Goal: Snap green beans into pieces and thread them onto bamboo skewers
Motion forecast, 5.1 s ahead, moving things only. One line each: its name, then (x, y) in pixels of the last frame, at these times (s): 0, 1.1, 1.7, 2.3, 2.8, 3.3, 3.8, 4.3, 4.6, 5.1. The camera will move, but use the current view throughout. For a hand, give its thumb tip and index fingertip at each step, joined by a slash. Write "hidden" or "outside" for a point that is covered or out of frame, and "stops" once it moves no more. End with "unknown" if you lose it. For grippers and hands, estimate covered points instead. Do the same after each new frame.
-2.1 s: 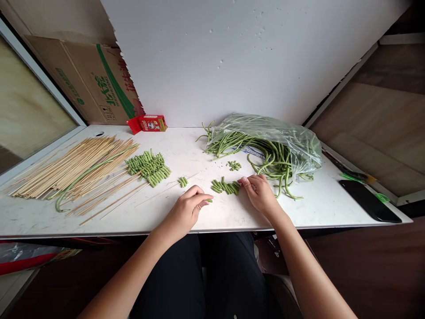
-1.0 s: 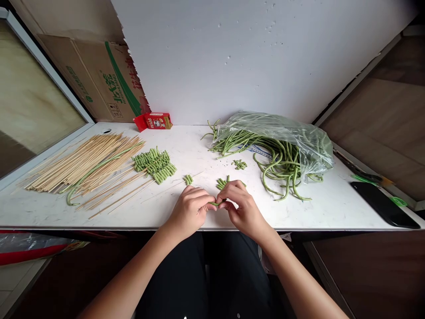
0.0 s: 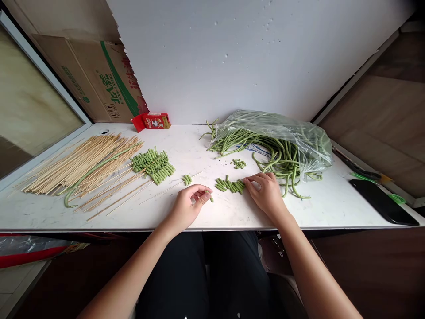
bamboo skewer with bean pieces: (173, 186) (170, 185) (169, 186) (192, 185) (200, 189) stops
green bean piece: hidden (232, 191) (225, 183) (236, 172) (238, 177) (234, 177) stops
left hand: (211, 193)/(212, 193) (163, 193)/(164, 190) (154, 193)/(159, 195) (170, 196)/(174, 197) (176, 197)/(177, 200) stops
right hand: (245, 179)/(244, 180) (222, 193)/(221, 189) (227, 186)/(227, 182) (238, 178)/(236, 174) (239, 180)/(235, 178) (237, 180)/(233, 182) (237, 179)/(233, 177) (237, 179)/(232, 178) (235, 180)/(233, 179) (234, 181)/(233, 182)

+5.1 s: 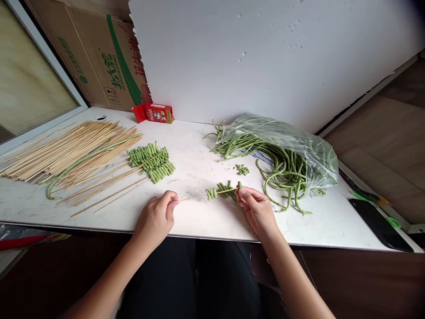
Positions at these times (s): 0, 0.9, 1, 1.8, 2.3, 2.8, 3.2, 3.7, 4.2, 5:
green bean piece: (239, 187) (237, 189) (237, 189) (236, 191) (236, 190) (237, 190) (236, 190) (235, 191) (227, 197) (222, 192)
right hand: (240, 190)/(238, 190) (237, 193)/(237, 192) (236, 193)/(236, 193) (235, 196)/(235, 193) (238, 191)/(236, 191) (239, 190)/(236, 192) (238, 191)/(235, 192) (237, 191)/(234, 193) (229, 195)/(227, 201) (249, 186)/(244, 185)

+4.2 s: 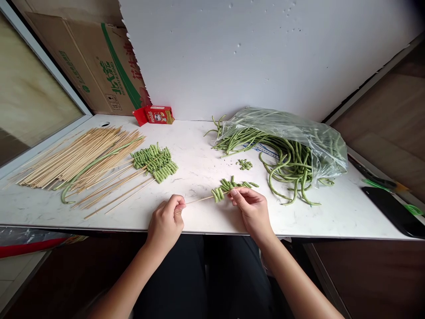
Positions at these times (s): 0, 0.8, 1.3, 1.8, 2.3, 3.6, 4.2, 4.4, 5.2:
green bean piece: (230, 192) (224, 188) (223, 186) (224, 189) stops
green bean piece: hidden hidden (253, 185) (246, 178) (244, 179) (243, 180) (244, 181) stops
right hand: (231, 191)/(230, 196) (250, 180)/(246, 180) (255, 183)/(255, 184) (249, 180)/(245, 177) (248, 181)/(243, 179) (248, 180)/(242, 180) (247, 181)/(243, 182) (246, 182)/(242, 184) (243, 184)/(241, 186)

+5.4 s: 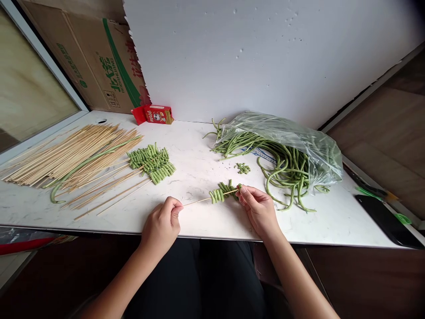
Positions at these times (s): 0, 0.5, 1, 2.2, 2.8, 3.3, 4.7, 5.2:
green bean piece: (240, 188) (237, 190) (230, 197) (225, 198) (225, 198) (221, 191) stops
green bean piece: hidden hidden hidden hidden (249, 186) (243, 183) (240, 186) (241, 185)
right hand: (241, 189)/(238, 190) (239, 191)/(236, 192) (231, 197)/(230, 200) (258, 182)/(251, 182) (252, 186)/(249, 186) (246, 185)/(241, 181) (241, 188)/(239, 183) (241, 189)/(240, 183)

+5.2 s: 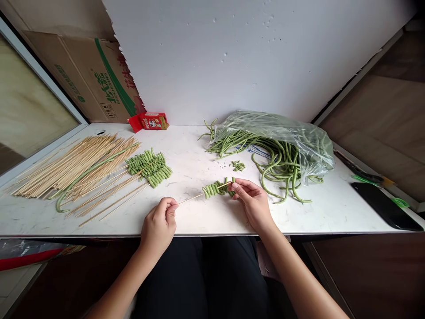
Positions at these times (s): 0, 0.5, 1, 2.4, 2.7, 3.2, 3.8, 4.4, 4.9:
right hand: (233, 184)/(232, 180) (233, 185)/(232, 180) (234, 185)/(232, 182) (238, 183)/(234, 186) (235, 185)/(233, 186) (233, 187)/(233, 189) stops

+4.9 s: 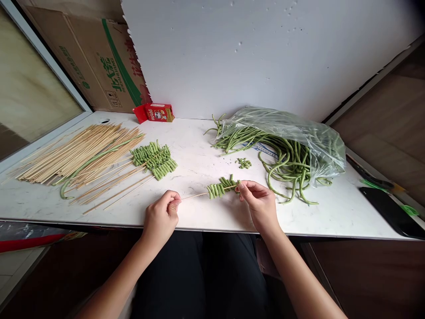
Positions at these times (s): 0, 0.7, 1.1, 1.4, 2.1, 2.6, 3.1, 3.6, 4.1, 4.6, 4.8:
green bean piece: (238, 184) (228, 191) (225, 192) (226, 186) stops
green bean piece: hidden hidden hidden hidden (249, 185) (248, 187) (247, 185) (249, 177) (246, 177) (242, 178) (242, 179)
right hand: (239, 184)/(237, 187) (228, 188)/(230, 195) (226, 190)/(227, 197) (237, 184)/(230, 189) (251, 185)/(248, 182) (251, 185)/(249, 187) (248, 186)/(248, 184) (250, 180)/(245, 178) (246, 182)/(244, 176) (244, 183)/(240, 178) (243, 183)/(239, 179)

